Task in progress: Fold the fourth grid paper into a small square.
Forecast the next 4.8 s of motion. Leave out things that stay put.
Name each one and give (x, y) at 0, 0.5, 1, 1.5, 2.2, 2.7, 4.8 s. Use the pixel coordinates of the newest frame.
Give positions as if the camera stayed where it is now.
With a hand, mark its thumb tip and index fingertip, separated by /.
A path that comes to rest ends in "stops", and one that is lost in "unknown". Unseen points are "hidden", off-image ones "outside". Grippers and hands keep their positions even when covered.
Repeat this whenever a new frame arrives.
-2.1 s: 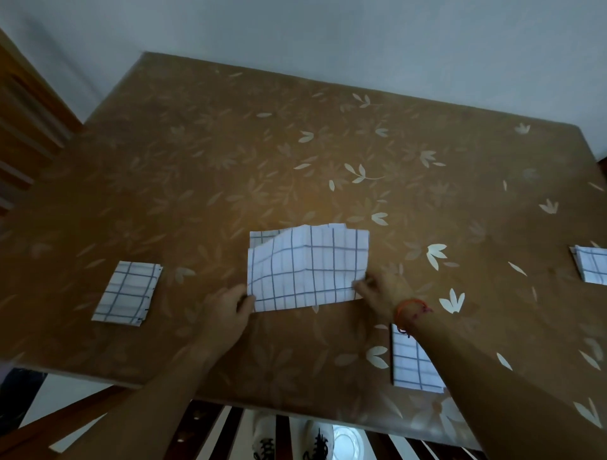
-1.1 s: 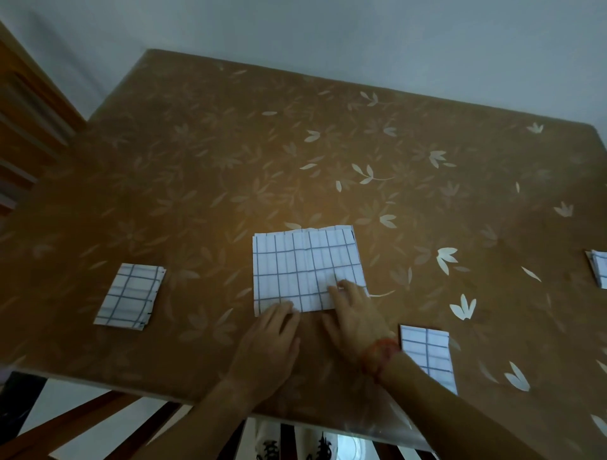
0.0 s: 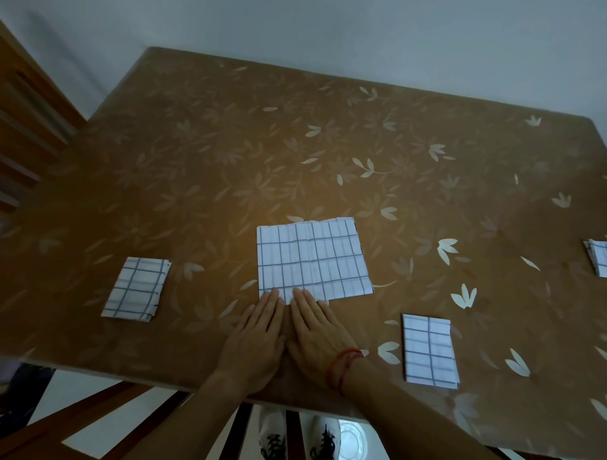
white grid paper: (312, 261) (312, 262) (311, 261) (311, 260) (314, 260) (333, 252) (303, 284)
left hand: (280, 332)/(276, 304) (281, 333)/(276, 301) (282, 333)/(278, 300) (282, 331)/(278, 298) (282, 333)/(278, 298) (284, 320)/(275, 283) (269, 307)/(266, 300)
right hand: (289, 335)/(299, 310) (345, 324)/(357, 285) (351, 267)/(366, 252) (343, 244)/(349, 249) (347, 246)/(352, 246) (365, 256)/(369, 258) (353, 310)/(358, 302)

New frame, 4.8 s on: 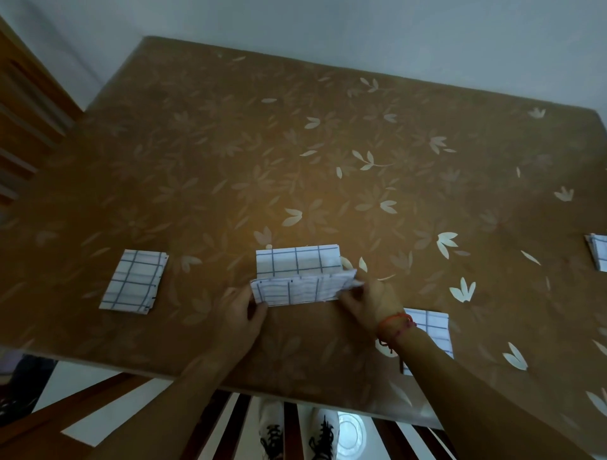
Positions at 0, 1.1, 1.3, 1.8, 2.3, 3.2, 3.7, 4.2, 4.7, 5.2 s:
white grid paper: (301, 277) (301, 274) (302, 275) (299, 275) (299, 274) (299, 274) (314, 265) (315, 287) (309, 307) (304, 303)
left hand: (266, 301)/(263, 294) (264, 283)/(260, 260) (265, 287)/(259, 260) (264, 286)/(260, 258) (264, 287)/(259, 258) (266, 286)/(261, 255) (280, 301)/(282, 258) (290, 318)/(296, 295) (281, 338)/(288, 318) (282, 327)/(282, 317)
right hand: (351, 304)/(356, 295) (269, 284)/(275, 257) (269, 286)/(274, 258) (317, 286)/(324, 252) (322, 286)/(324, 242) (316, 252)/(321, 257) (337, 264)/(339, 263) (325, 307)/(323, 292) (346, 341)/(336, 319) (331, 322)/(328, 303)

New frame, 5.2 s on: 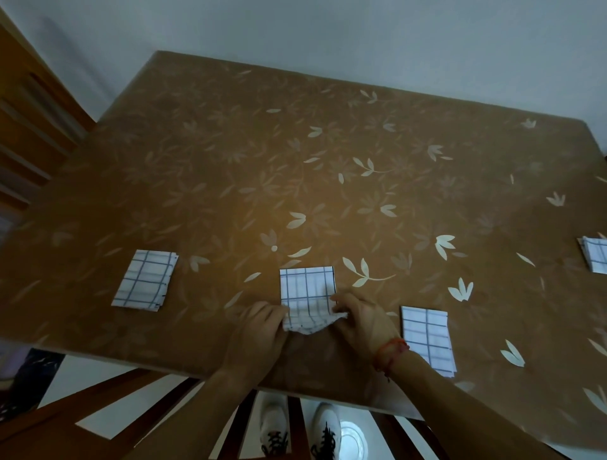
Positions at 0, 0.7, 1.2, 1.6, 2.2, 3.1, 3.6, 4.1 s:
white grid paper: (309, 300) (308, 289) (303, 289) (309, 285) (306, 289) (309, 289) (308, 291) (320, 258)
left hand: (288, 322)/(288, 314) (282, 294)/(274, 281) (284, 298)/(282, 275) (282, 298)/(282, 274) (284, 300)/(282, 276) (287, 286)/(291, 263) (294, 276)/(295, 272) (298, 248)/(297, 242)
right hand: (335, 318)/(332, 300) (327, 288)/(330, 270) (310, 286)/(307, 266) (290, 294)/(290, 272) (326, 295)/(330, 273) (319, 291)/(314, 258) unknown

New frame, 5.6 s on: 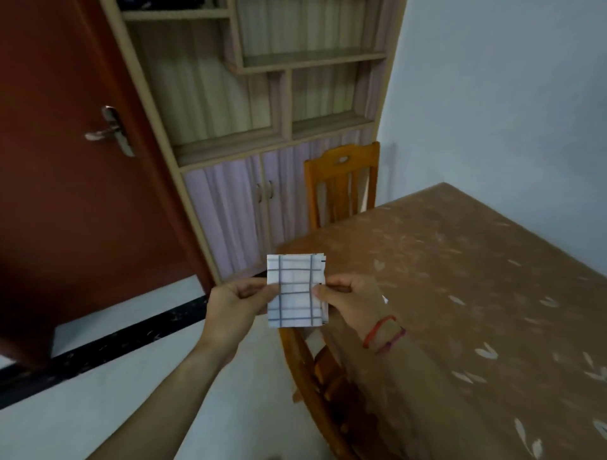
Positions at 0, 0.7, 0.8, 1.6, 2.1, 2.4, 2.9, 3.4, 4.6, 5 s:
white grid paper: (296, 290) (176, 245) (176, 239) (278, 167) (350, 167) (367, 181) (391, 203) (413, 222) stops
left hand: (276, 286)/(279, 282) (152, 242)/(156, 242) (154, 235)/(157, 236) (262, 172)/(265, 172) (335, 156)/(338, 154) (360, 162)/(363, 162) (378, 187)/(380, 187) (403, 205)/(405, 204) (409, 207)/(410, 209) (408, 220)/(421, 214)
right hand: (314, 288)/(313, 285) (181, 239)/(175, 235) (181, 232)/(176, 227) (284, 166)/(283, 164) (343, 174)/(344, 177) (373, 177)/(372, 184) (403, 205)/(399, 202) (424, 225)/(426, 225) (429, 227)/(434, 230) unknown

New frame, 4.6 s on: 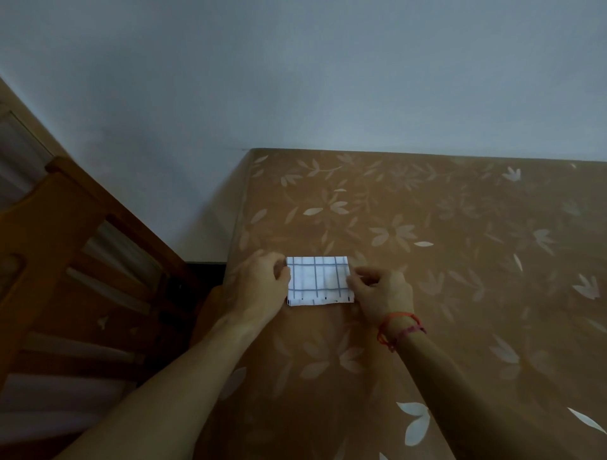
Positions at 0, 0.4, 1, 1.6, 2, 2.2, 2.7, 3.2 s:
left hand: (285, 263)/(286, 259) (305, 285)/(311, 253) (299, 290)/(309, 257) (285, 303)/(291, 273) (273, 270)/(280, 260) (276, 267)/(286, 268) (281, 273)/(289, 263) (282, 272)/(292, 267)

